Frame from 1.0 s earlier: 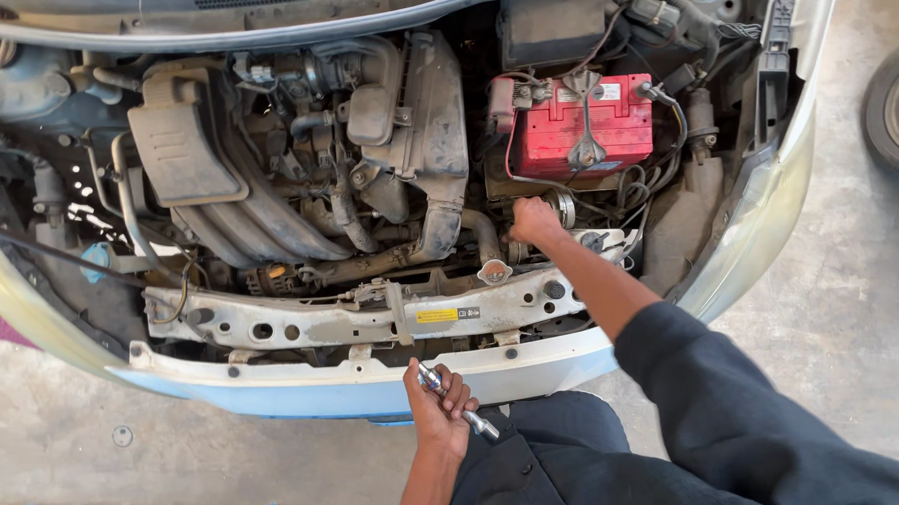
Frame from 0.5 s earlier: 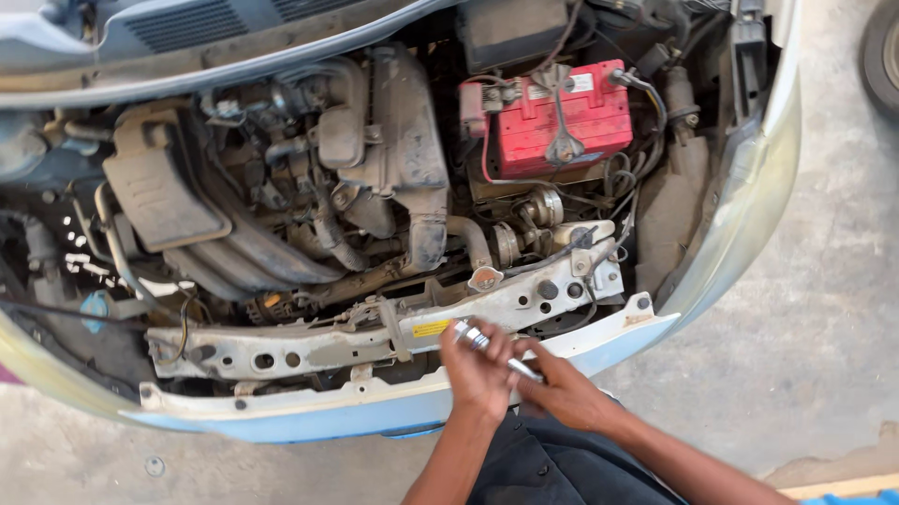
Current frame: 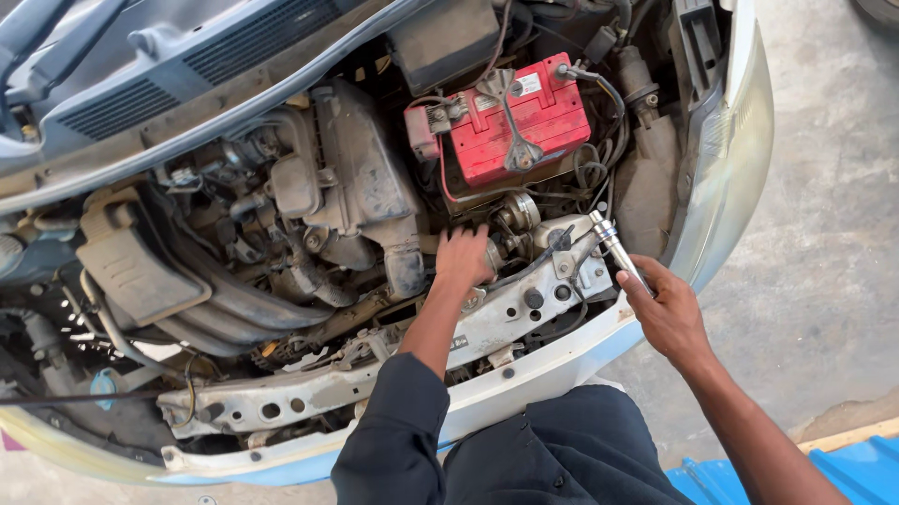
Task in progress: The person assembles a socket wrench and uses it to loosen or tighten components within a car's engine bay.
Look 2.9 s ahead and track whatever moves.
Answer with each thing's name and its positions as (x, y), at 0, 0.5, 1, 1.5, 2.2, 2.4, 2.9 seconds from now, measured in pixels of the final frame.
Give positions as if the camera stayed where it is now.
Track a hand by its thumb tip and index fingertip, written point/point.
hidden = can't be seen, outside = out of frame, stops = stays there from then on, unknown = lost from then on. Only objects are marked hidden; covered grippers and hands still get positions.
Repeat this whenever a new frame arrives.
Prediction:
chrome ratchet socket wrench: (622, 257) (553, 250) (527, 242) (536, 245) (589, 319) (555, 357) (534, 408)
left hand: (492, 278)/(482, 226) (502, 280)/(480, 233) (498, 281)/(487, 235) (496, 282)/(485, 242) (504, 270)/(505, 258) (508, 339)/(516, 324) (479, 386)/(481, 382)
right hand: (621, 276)/(623, 264) (564, 262)/(564, 248) (527, 250)/(534, 245) (540, 253)/(545, 247) (594, 336)/(595, 323) (565, 368)/(562, 355) (545, 430)/(546, 395)

